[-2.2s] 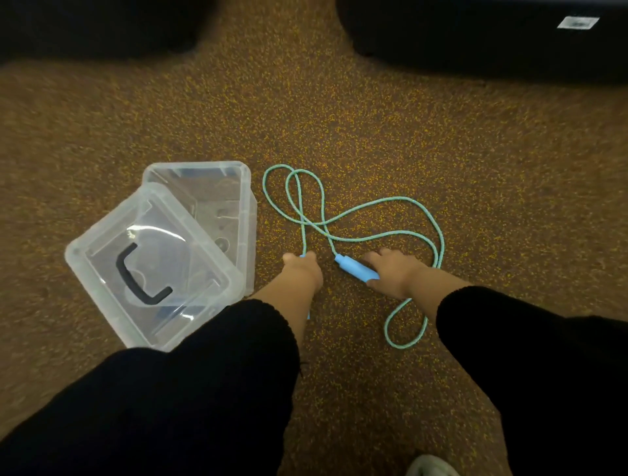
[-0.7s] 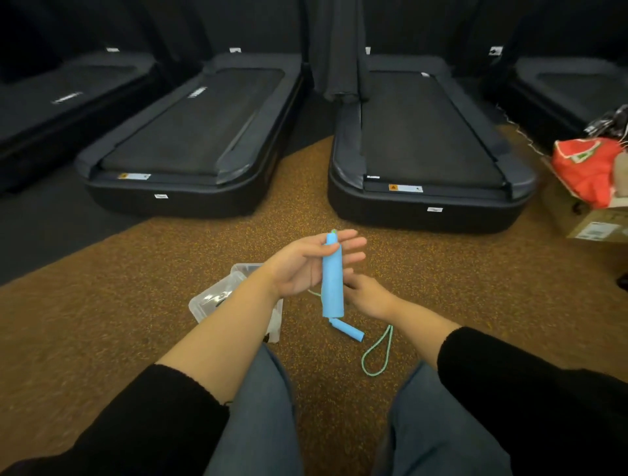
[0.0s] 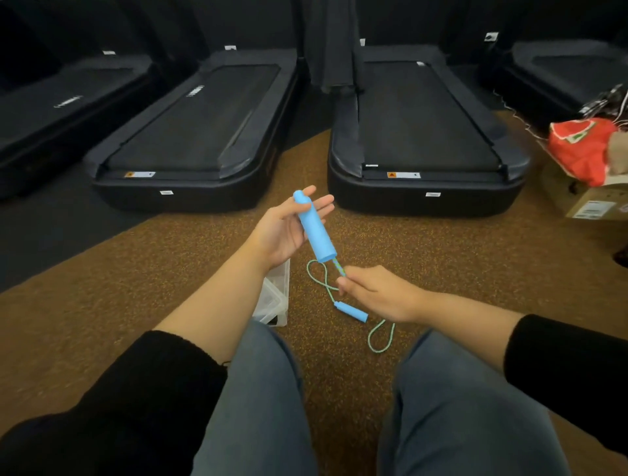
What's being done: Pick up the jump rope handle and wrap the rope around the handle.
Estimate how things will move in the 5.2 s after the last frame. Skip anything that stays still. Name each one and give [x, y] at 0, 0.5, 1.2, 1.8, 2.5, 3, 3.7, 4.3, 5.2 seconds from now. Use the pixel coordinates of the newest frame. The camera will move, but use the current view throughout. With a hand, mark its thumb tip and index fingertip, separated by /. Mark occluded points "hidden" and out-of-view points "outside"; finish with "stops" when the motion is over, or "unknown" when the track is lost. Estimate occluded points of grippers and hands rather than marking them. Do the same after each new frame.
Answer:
green jump rope with blue handles: [318, 234] [316, 256] [324, 265] [326, 232] [316, 226] [313, 228] [326, 250] [321, 240] [312, 236]
left hand: [311, 206]/[318, 189] [323, 237]/[329, 215] [347, 242]/[360, 242] [338, 196]/[357, 188] [331, 192]/[350, 187] [324, 192]/[340, 195] [366, 235]/[373, 233] [348, 214]/[366, 215] [329, 205]/[344, 208]
right hand: [338, 278]/[338, 295] [336, 276]/[349, 285] [333, 220]/[351, 235] [346, 229]/[344, 235] [338, 243]/[351, 270] [337, 249]/[361, 276] [345, 206]/[369, 221] [342, 196]/[354, 216] [343, 243]/[355, 263]

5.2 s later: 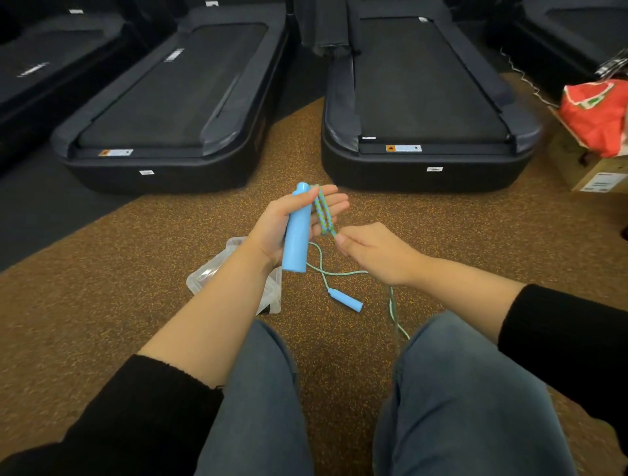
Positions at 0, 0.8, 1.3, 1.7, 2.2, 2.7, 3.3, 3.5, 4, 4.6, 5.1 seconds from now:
green jump rope with blue handles: [300, 229] [315, 248] [313, 236] [315, 236] [315, 221] [307, 222] [318, 235] [324, 232] [332, 246] [338, 236] [314, 219]
left hand: [319, 192]/[337, 194] [360, 223]/[377, 225] [338, 201]/[362, 197] [344, 205]/[369, 196] [332, 187]/[366, 178] [324, 188]/[347, 182] [340, 202]/[356, 204] [348, 193]/[364, 206] [361, 209]/[384, 214] [373, 191]/[394, 188] [321, 178]/[347, 159]
right hand: [336, 236]/[350, 259] [343, 204]/[370, 216] [332, 181]/[358, 194] [339, 176]/[363, 194] [347, 212]/[358, 224] [334, 242]/[344, 269] [339, 217]/[354, 230] [345, 203]/[363, 221] [347, 191]/[369, 206] [354, 201]/[356, 220] [344, 237]/[355, 259]

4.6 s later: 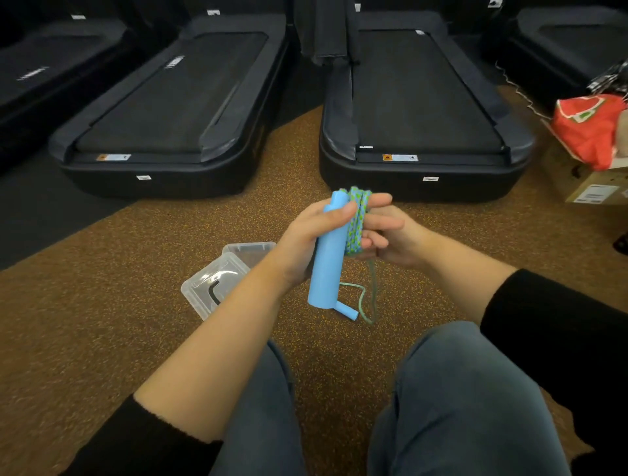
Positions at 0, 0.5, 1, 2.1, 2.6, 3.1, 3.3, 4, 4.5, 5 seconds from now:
green jump rope with blue handles: [333, 247] [310, 230] [292, 230] [313, 258] [326, 269] [324, 262] [315, 248] [285, 242] [291, 247] [268, 234]
left hand: [367, 205]/[389, 201] [316, 190]/[342, 171] [302, 194]/[325, 177] [343, 233]/[360, 230] [350, 238]/[392, 222] [341, 228]/[373, 200] [328, 210]/[362, 182] [294, 207]/[324, 192] [304, 212]/[335, 203] [278, 196]/[322, 203]
right hand: [349, 212]/[351, 232] [339, 248]/[350, 270] [351, 239]/[351, 272] [344, 196]/[373, 223] [343, 161]/[382, 189] [343, 222]/[342, 234] [338, 244]/[348, 268] [340, 240]/[362, 270] [343, 224]/[343, 253] [340, 243]/[369, 268]

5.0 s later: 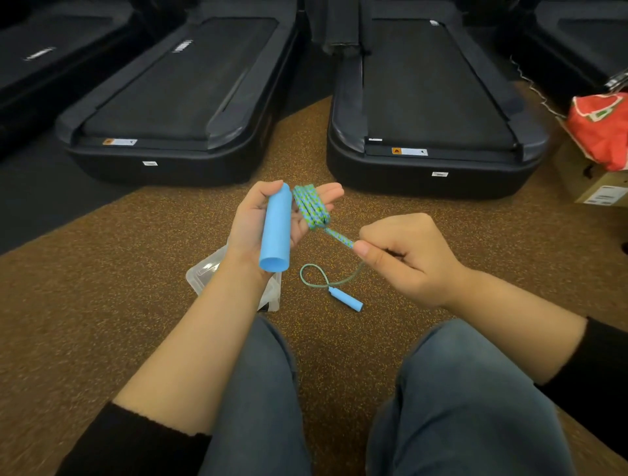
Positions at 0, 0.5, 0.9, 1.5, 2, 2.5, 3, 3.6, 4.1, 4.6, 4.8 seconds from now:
green jump rope with blue handles: [281, 223] [316, 253] [332, 271] [338, 261] [339, 254] [334, 259] [345, 264] [337, 255] [317, 240] [335, 260] [336, 266]
left hand: [291, 184]/[336, 193] [343, 224]/[350, 227] [364, 248]/[382, 245] [370, 279]/[385, 235] [368, 267]/[378, 225] [364, 229]/[381, 211] [378, 224]/[389, 216] [359, 208]/[383, 209] [337, 203]/[355, 200] [368, 247]/[374, 233] [372, 262]/[371, 242]
right hand: [355, 234]/[383, 260] [348, 213]/[375, 241] [347, 190]/[378, 212] [357, 187]/[377, 221] [391, 183]/[354, 220] [356, 205]/[339, 222] [360, 235]/[349, 242] [354, 254]/[358, 280] [353, 253]/[358, 286] [363, 226]/[370, 238] [358, 224]/[369, 233]

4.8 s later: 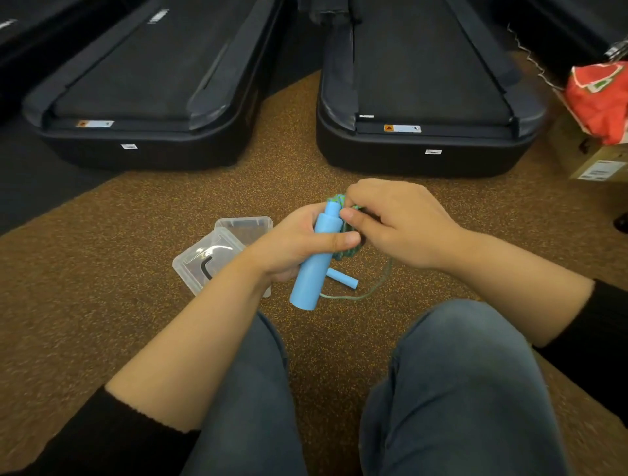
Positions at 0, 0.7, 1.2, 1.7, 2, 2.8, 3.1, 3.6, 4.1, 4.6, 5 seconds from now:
green jump rope with blue handles: [320, 253] [322, 255] [316, 250] [308, 234] [307, 240] [327, 265] [327, 266] [321, 262] [279, 217] [308, 255] [317, 269]
left hand: [358, 248]/[357, 227] [366, 254]/[385, 230] [351, 246]/[384, 217] [337, 227]/[360, 184] [340, 236]/[367, 194] [356, 263]/[374, 225] [357, 260]/[378, 215] [360, 256]/[373, 220] [300, 193]/[316, 166] [335, 250]/[346, 229] [354, 269]/[377, 237]
right hand: [343, 208]/[355, 217] [326, 184]/[360, 207] [339, 219]/[349, 252] [328, 227]/[342, 243] [346, 211]/[349, 230] [383, 104]/[397, 134] [377, 104]/[392, 135] [329, 166]/[342, 190] [327, 212]/[340, 246] [331, 190]/[343, 218] [332, 170]/[369, 199]

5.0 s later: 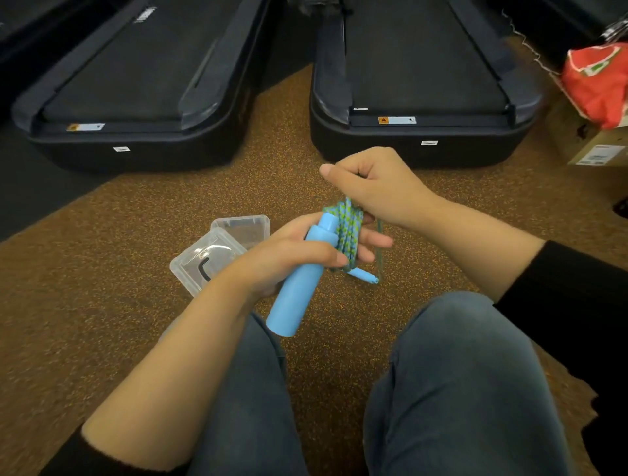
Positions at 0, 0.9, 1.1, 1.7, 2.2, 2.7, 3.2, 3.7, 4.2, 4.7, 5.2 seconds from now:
green jump rope with blue handles: [310, 268] [316, 281] [309, 262] [292, 203] [273, 197] [296, 226] [303, 250] [309, 236] [303, 223] [295, 214] [288, 210]
left hand: [348, 267]/[371, 233] [343, 285]/[377, 254] [341, 262]/[364, 222] [318, 187]/[324, 145] [291, 174]/[309, 147] [325, 222]/[336, 180] [328, 251]/[356, 228] [339, 241]/[369, 208] [332, 219]/[355, 177] [318, 200]/[325, 161] [312, 210]/[314, 165]
right hand: [323, 167]/[361, 195] [315, 183]/[352, 199] [317, 191]/[343, 216] [320, 197]/[338, 239] [335, 217]/[354, 242] [339, 185]/[348, 206] [325, 188]/[349, 203] [322, 162]/[354, 181] [334, 180]/[333, 194] [315, 201]/[319, 224] [317, 224]/[330, 248]

